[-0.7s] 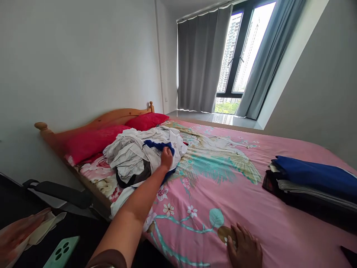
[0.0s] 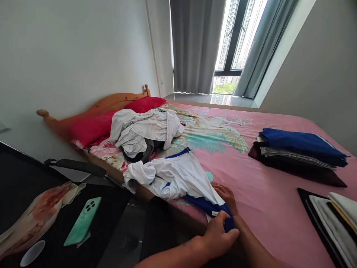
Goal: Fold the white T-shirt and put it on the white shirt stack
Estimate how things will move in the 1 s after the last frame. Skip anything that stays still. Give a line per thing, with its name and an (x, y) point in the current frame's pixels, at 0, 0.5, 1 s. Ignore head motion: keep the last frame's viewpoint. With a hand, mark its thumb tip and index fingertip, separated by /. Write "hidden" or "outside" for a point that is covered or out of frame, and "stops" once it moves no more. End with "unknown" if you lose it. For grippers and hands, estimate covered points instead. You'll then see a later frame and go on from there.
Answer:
white T-shirt with blue trim: (178, 181) (177, 189) (168, 188)
left hand: (238, 233)/(234, 225) (231, 264)/(232, 252) (205, 192)/(205, 187)
right hand: (216, 191)/(211, 187) (220, 213)/(213, 215) (204, 234)/(202, 233)

